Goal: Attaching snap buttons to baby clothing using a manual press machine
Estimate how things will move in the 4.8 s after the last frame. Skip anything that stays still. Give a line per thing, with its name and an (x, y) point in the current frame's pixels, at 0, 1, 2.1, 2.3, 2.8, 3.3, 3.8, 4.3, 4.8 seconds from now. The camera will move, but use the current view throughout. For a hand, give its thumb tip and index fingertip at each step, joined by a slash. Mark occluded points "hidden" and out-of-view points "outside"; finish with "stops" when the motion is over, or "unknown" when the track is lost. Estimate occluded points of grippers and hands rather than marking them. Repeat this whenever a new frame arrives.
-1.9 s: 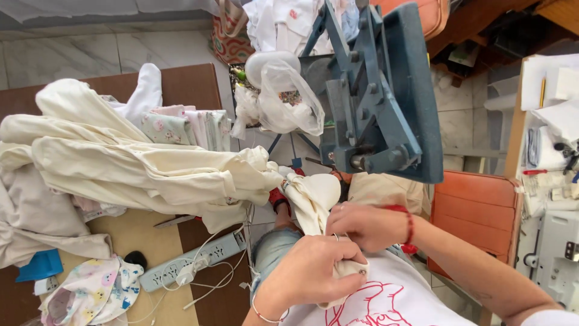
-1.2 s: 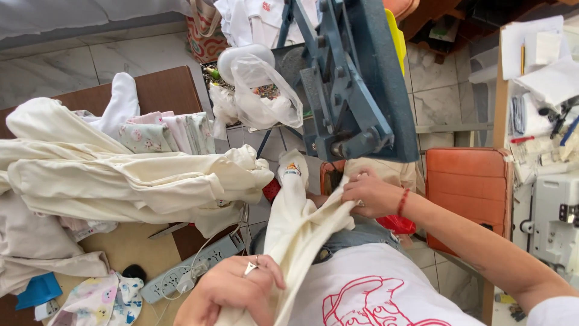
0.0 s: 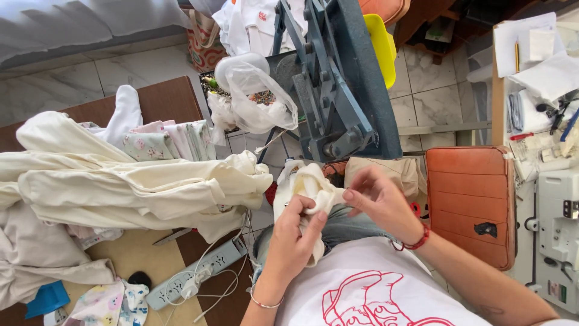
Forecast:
cream baby garment with snap buttons: (306, 192) (319, 197) (310, 203) (319, 210) (323, 212) (323, 198) (326, 202) (324, 200) (331, 204)
left hand: (321, 214)/(314, 215) (327, 216)/(316, 218) (342, 237)/(341, 238) (347, 242)/(344, 245) (329, 220)/(327, 221) (333, 200)/(323, 199) (331, 203)/(324, 200) (334, 210)/(323, 210) (335, 201)/(330, 201)
right hand: (343, 196)/(353, 188) (362, 188)/(359, 188) (365, 236)/(362, 233) (348, 203)/(349, 201) (338, 188)/(332, 190) (349, 190)/(335, 182) (353, 196)/(341, 183) (351, 201)/(342, 185) (352, 201)/(340, 187)

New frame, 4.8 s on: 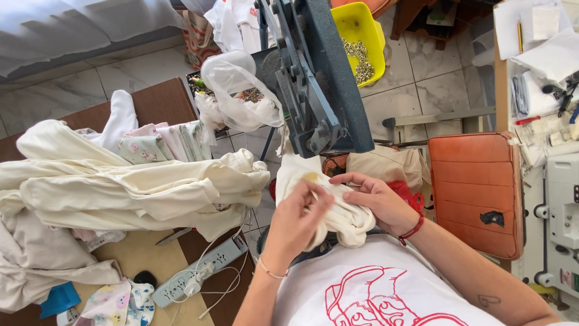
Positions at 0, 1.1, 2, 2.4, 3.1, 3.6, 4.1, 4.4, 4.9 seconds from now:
cream baby garment with snap buttons: (324, 201) (295, 174) (263, 153) (258, 154) (295, 204) (298, 205) (285, 199) (284, 199) (291, 192)
left hand: (325, 197)/(321, 198) (301, 168)/(301, 172) (288, 151)/(287, 151) (288, 152)/(287, 152) (236, 253)/(250, 231) (265, 214)/(254, 224) (285, 223)/(284, 221) (293, 234)/(282, 218) (296, 222)/(289, 229)
right hand: (346, 197)/(335, 183) (317, 161)/(314, 159) (335, 157)/(334, 153) (326, 140)/(328, 135) (355, 188)/(354, 183) (326, 218)/(316, 202) (309, 209)/(305, 202) stops

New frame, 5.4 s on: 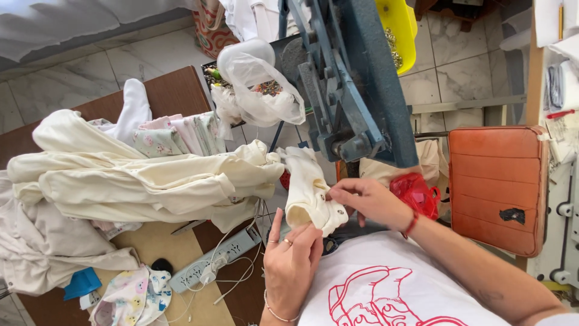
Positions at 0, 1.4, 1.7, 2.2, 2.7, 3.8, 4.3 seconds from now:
cream baby garment with snap buttons: (310, 195) (305, 220) (279, 218) (311, 197) (340, 203) (327, 194) (330, 184)
left hand: (314, 232)/(315, 232) (288, 290)/(296, 285) (225, 251)/(210, 255) (314, 219)/(314, 215) (344, 211)/(345, 216) (329, 199)/(331, 202) (329, 200)/(329, 205)
right hand: (329, 194)/(323, 197) (331, 163)/(338, 181) (307, 185)/(301, 188) (325, 208)/(320, 208) (378, 121)/(374, 119) (336, 146)/(334, 136) (379, 67)/(375, 64)

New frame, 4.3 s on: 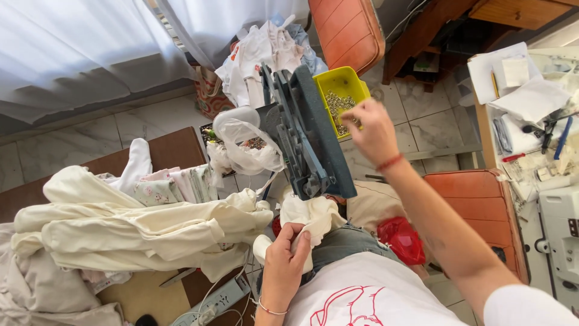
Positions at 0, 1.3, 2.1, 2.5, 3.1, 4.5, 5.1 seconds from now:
cream baby garment with snap buttons: (308, 220) (300, 224) (293, 224) (303, 208) (276, 190) (310, 216) (309, 216)
left hand: (306, 234)/(308, 240) (304, 238)/(306, 244) (306, 237)/(309, 239) (295, 195)/(295, 197) (290, 188)/(291, 190) (323, 232)/(319, 236) (321, 233)/(320, 233)
right hand: (343, 124)/(340, 122) (312, 176)/(312, 177) (322, 231)/(305, 229) (318, 193)/(315, 188) (313, 190)/(311, 183) (337, 146)/(335, 147) (326, 136)/(324, 134)

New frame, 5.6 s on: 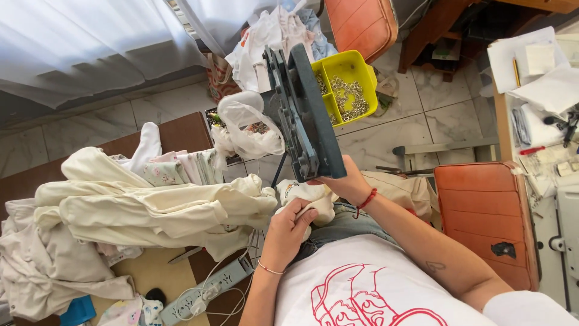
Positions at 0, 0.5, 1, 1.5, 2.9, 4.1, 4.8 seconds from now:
cream baby garment with snap buttons: (306, 201) (315, 200) (307, 200) (299, 201) (291, 208) (306, 213) (312, 211)
left hand: (314, 212)/(312, 216) (315, 210)/(315, 213) (310, 212)/(310, 215) (303, 210)/(304, 214) (299, 215)/(301, 218) (273, 224)/(278, 224) (308, 213)/(308, 212)
right hand: (308, 180)/(313, 174) (328, 147)/(327, 142) (349, 100)/(352, 101) (326, 134)/(331, 135) (317, 188)/(316, 181) (362, 210)/(357, 201) (344, 212)/(338, 202)

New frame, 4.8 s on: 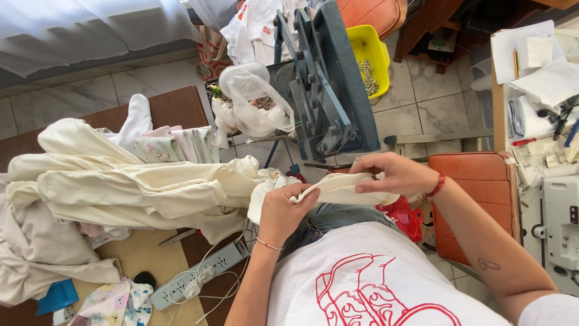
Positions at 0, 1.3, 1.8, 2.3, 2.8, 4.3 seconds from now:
cream baby garment with snap buttons: (321, 190) (309, 186) (323, 199) (328, 199) (299, 185) (282, 172)
left hand: (317, 192)/(316, 191) (317, 187)/(317, 185) (303, 222)/(298, 205) (308, 220)/(302, 206) (323, 190)/(322, 186) (301, 157)/(300, 161)
right hand: (354, 192)/(348, 182) (330, 189)/(330, 187) (383, 199)/(375, 195) (385, 202)/(370, 193) (328, 191)/(323, 186) (337, 159)/(335, 156)

